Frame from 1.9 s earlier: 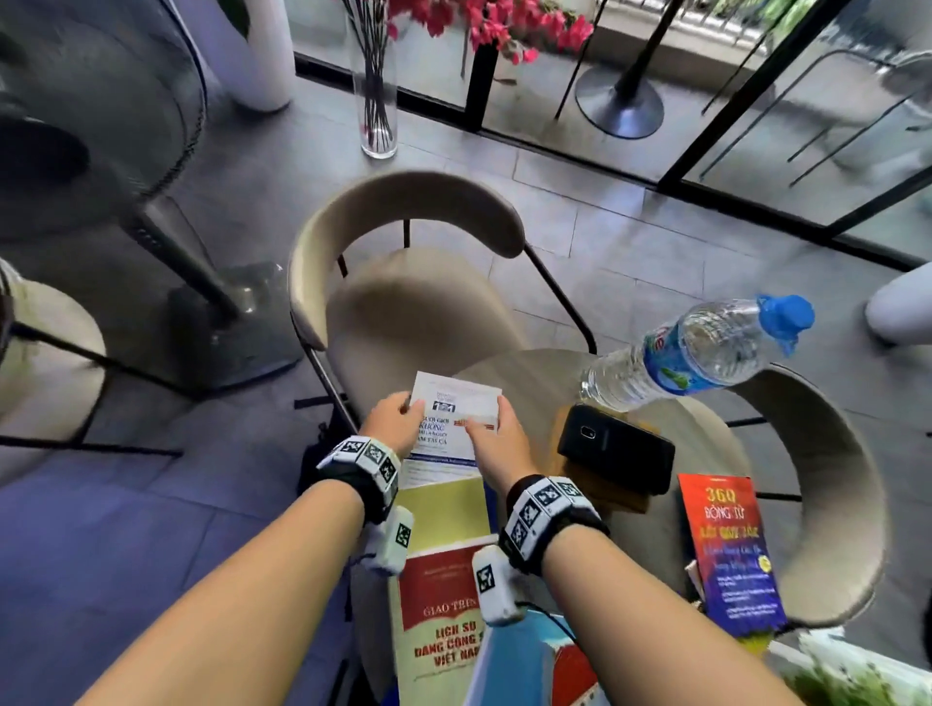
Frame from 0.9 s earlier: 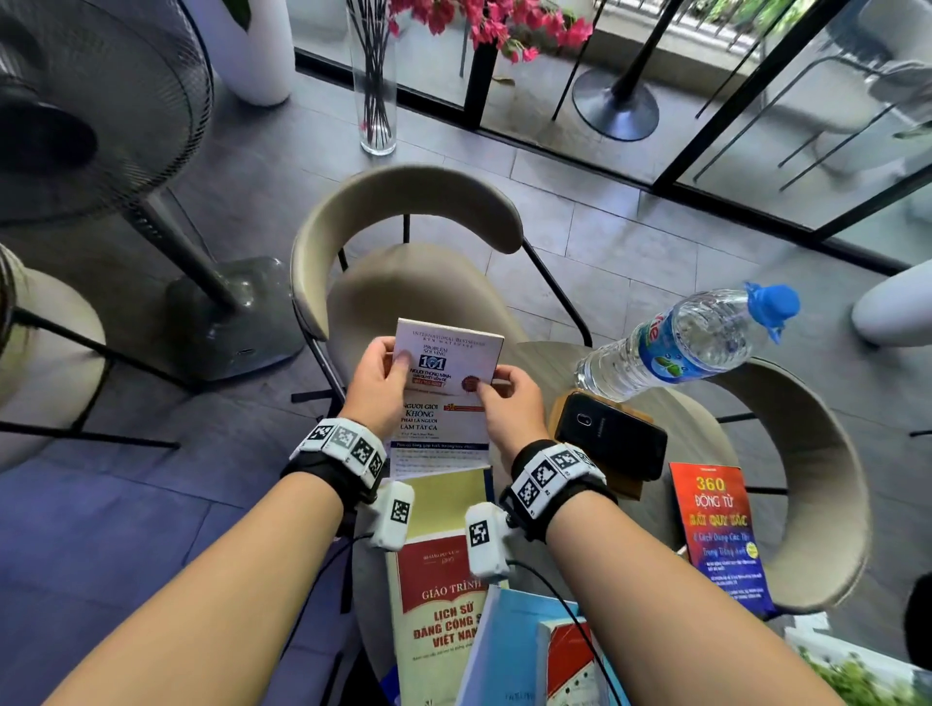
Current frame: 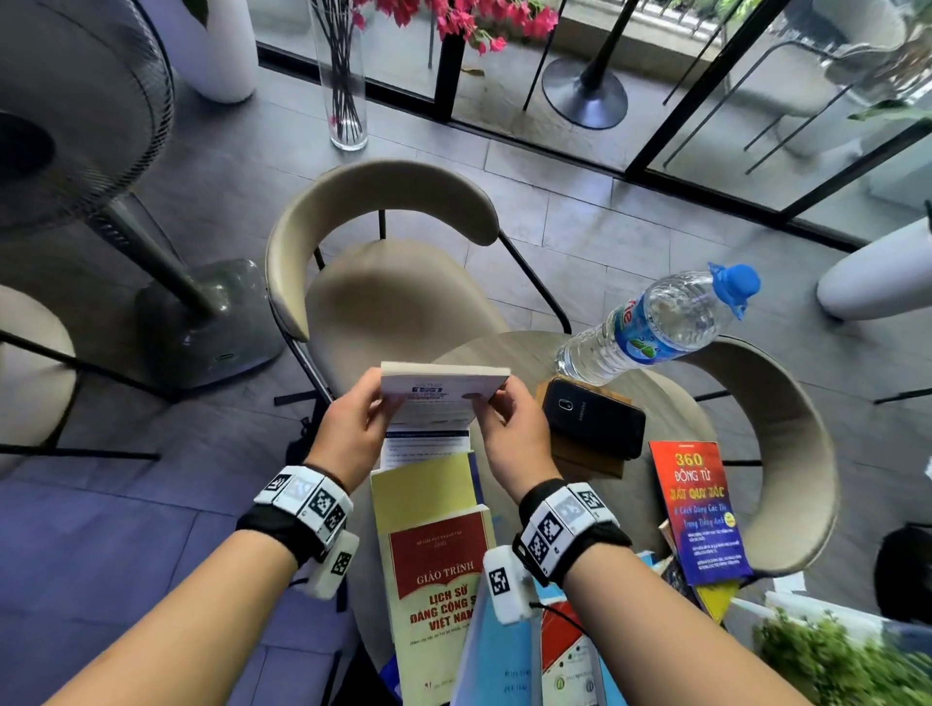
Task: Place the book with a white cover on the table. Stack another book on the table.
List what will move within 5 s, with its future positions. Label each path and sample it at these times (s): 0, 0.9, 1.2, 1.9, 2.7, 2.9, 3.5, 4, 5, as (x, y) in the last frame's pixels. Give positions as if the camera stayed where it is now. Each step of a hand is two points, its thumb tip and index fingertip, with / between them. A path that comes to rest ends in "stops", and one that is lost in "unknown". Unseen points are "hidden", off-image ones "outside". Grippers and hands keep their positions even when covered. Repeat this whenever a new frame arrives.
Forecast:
white book with 101 on the cover: (438, 397) (557, 494) (604, 493) (609, 471) (608, 465) (609, 460) stops
white book with a navy stripe: (425, 447) (425, 447) (425, 447) (425, 447) (425, 447) (425, 447) (425, 447) (438, 424) (420, 423)
left hand: (402, 394)/(406, 384) (499, 488)/(483, 484) (551, 484)/(533, 485) (554, 458)/(557, 451) (545, 457)/(547, 452) (545, 455)/(548, 451) (545, 461)/(547, 444) (455, 455)/(422, 400) (392, 425)/(389, 414)
right hand: (474, 396)/(474, 384) (579, 504)/(574, 492) (629, 501)/(626, 492) (631, 485)/(631, 476) (626, 475)/(628, 465) (627, 474)/(628, 462) (624, 477)/(628, 461) (572, 550)/(571, 542) (437, 431)/(453, 402)

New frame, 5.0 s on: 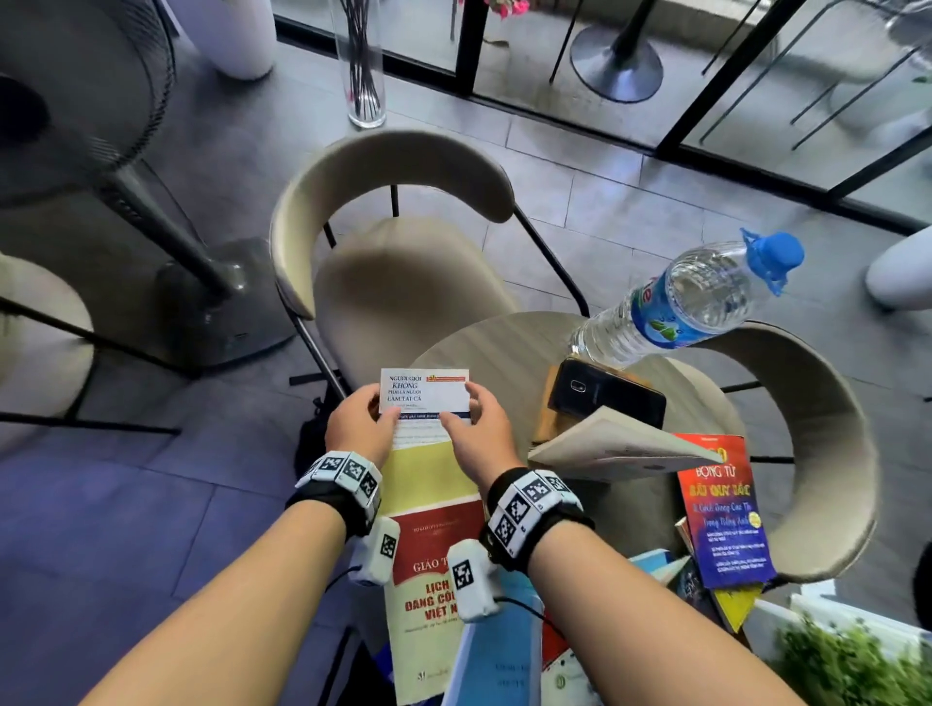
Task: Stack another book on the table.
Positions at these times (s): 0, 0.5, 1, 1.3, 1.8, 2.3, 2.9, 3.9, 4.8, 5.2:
white book with 101 on the cover: (619, 448) (619, 448) (619, 448) (619, 448) (619, 448) (619, 448) (619, 448) (619, 448) (629, 421) (626, 447)
white book with a navy stripe: (424, 406) (416, 381) (408, 377) (408, 385) (494, 483) (535, 571) (634, 523) (624, 454) (636, 460) (636, 474)
left hand: (394, 406)/(392, 396) (373, 355)/(379, 356) (361, 382)/(367, 372) (356, 391)/(364, 376) (432, 481)/(450, 481) (465, 580)/(457, 548) (566, 515)/(569, 512) (563, 441)/(558, 437) (565, 449)/(567, 408) (568, 453)/(567, 432)
right hand: (439, 415)/(458, 384) (443, 389)/(442, 367) (450, 381)/(451, 370) (457, 390)/(456, 377) (543, 494)/(541, 475) (585, 575)/(580, 561) (674, 535)/(672, 524) (663, 470)/(665, 468) (671, 475)/(697, 451) (654, 487)/(656, 472)

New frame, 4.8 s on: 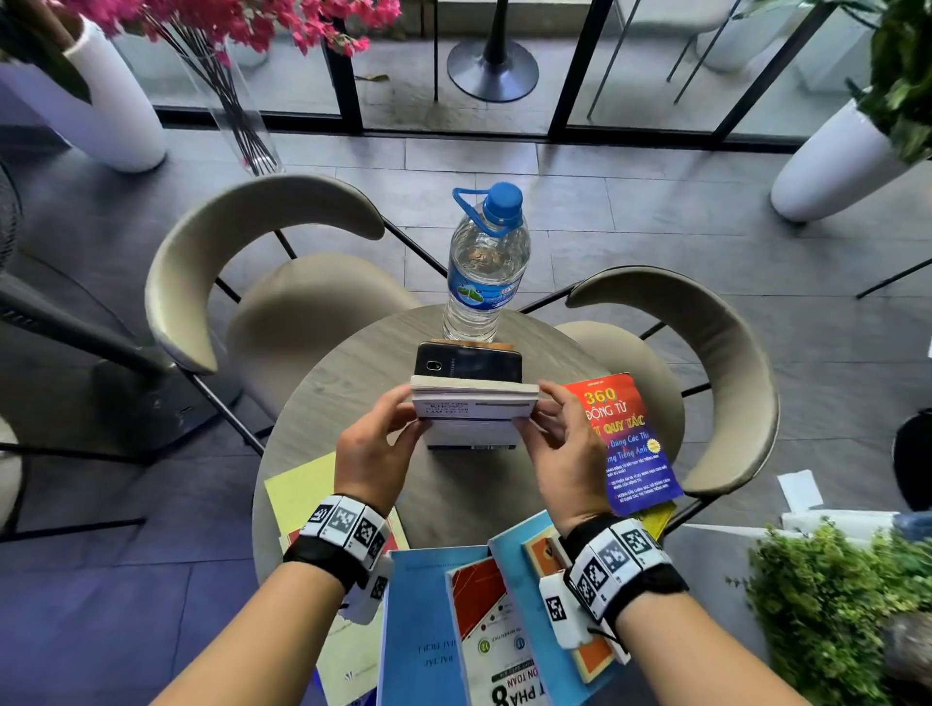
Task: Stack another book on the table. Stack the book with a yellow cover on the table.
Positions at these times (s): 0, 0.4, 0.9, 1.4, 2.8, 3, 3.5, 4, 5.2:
white book with 101 on the cover: (475, 384) (484, 409) (484, 400) (475, 401) stops
white book with a navy stripe: (473, 416) (482, 430) (479, 425) (474, 429) (464, 435) stops
yellow book with a blue spine: (299, 492) (299, 492) (299, 492) (299, 492) (316, 487) (310, 484) (267, 468) (157, 472) (480, 485)
left hand: (426, 426)/(415, 388) (427, 428)/(427, 410) (426, 434)/(428, 409) (424, 449)/(405, 408) (297, 496)/(283, 501) (287, 493)/(276, 488) (239, 463)/(232, 454) (130, 488)/(104, 470) (427, 507)/(419, 498)
right hand: (521, 422)/(536, 394) (515, 438)/(517, 424) (509, 435)/(516, 416) (506, 451)/(528, 424) (345, 485)/(355, 473) (347, 474)/(356, 474) (322, 439)/(321, 422) (281, 486)/(283, 464) (540, 484)/(536, 468)

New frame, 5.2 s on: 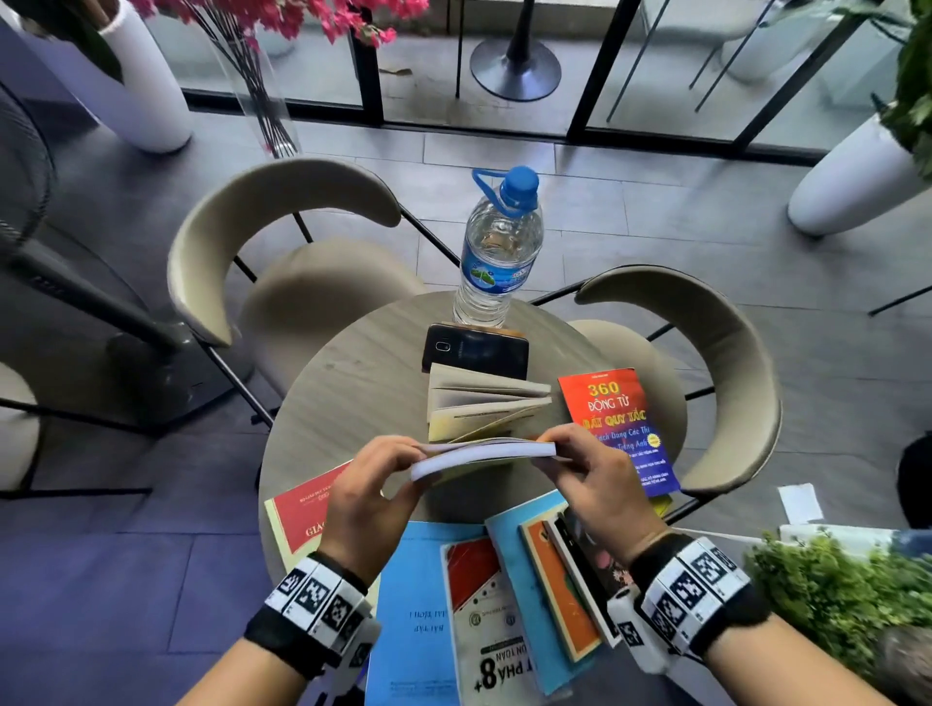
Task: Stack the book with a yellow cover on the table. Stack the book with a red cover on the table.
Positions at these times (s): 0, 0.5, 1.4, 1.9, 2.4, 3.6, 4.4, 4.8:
yellow book with a blue spine: (482, 457) (476, 427) (480, 412) (476, 423) (481, 401) stops
red and cream textbook: (309, 524) (309, 524) (309, 524) (309, 524) (309, 524) (319, 557) (205, 530) (350, 618)
left hand: (429, 478)/(422, 468) (428, 428)/(418, 415) (432, 421)/(434, 392) (444, 442)/(422, 416) (406, 471)/(393, 467) (298, 521)/(290, 527) (159, 475)/(181, 449) (291, 588)/(304, 548)
right hand: (540, 463)/(537, 447) (533, 435)/(535, 417) (523, 425)/(538, 406) (515, 436)/(540, 415) (484, 489)/(490, 492) (353, 531)/(361, 520) (298, 506)/(310, 479) (432, 596)/(419, 566)

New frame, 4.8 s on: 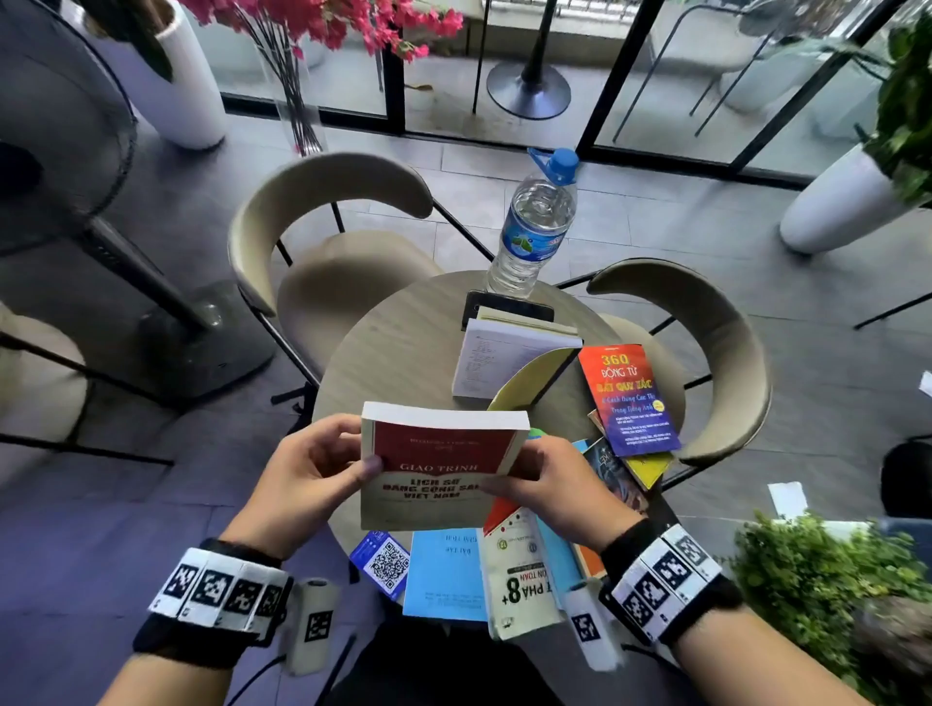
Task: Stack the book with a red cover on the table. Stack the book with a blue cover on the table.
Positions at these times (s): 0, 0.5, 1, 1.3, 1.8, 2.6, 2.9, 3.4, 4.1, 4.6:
red and cream textbook: (440, 466) (569, 446) (541, 397) (526, 385) (516, 375) stops
blue book with a dark spine: (444, 572) (444, 572) (444, 572) (444, 572) (444, 572) (444, 572) (444, 572) (444, 572) (444, 572) (449, 537)
left hand: (377, 464)/(384, 439) (494, 452)/(490, 440) (481, 404)/(489, 387) (471, 384)/(476, 362) (467, 368)/(469, 352) (469, 376)/(460, 368) (468, 377)/(460, 369) (489, 399)/(468, 388) (455, 509)/(420, 473) (441, 522)/(420, 529)
right hand: (484, 486)/(474, 463) (582, 458)/(582, 441) (559, 413)/(557, 393) (549, 406)/(548, 390) (540, 391)/(544, 380) (543, 389)/(554, 380) (539, 391)/(549, 383) (540, 434)/(566, 451) (504, 494)/(508, 483) (475, 499)/(475, 490)

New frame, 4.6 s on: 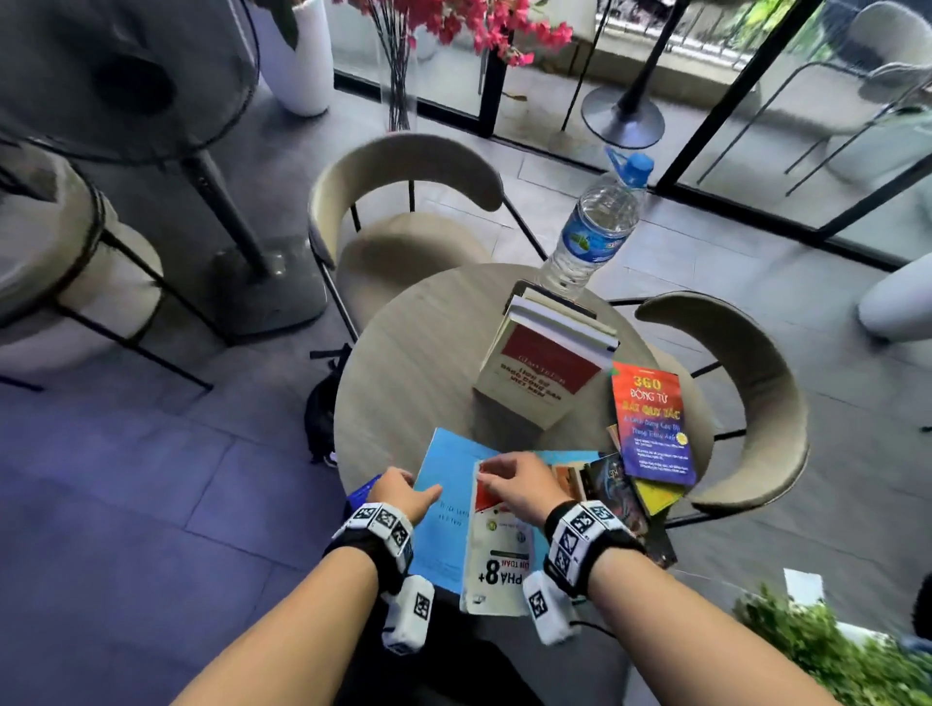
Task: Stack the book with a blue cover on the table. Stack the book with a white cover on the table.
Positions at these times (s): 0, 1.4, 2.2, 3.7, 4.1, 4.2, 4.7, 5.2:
blue book with a dark spine: (444, 507) (406, 417) (487, 400) (537, 385) stops
left hand: (441, 489)/(419, 491) (371, 386)/(348, 353) (441, 395)/(451, 368) (485, 382)/(479, 372) (487, 373)/(479, 367) (487, 370)/(480, 364) (490, 365)/(492, 347) (489, 378)/(489, 325)
right hand: (478, 474)/(480, 468) (439, 414)/(446, 414) (523, 427)/(518, 417) (564, 418)/(567, 427) (563, 413)/(567, 425) (564, 413)/(567, 424) (564, 413)/(564, 414) (555, 413)/(566, 413)

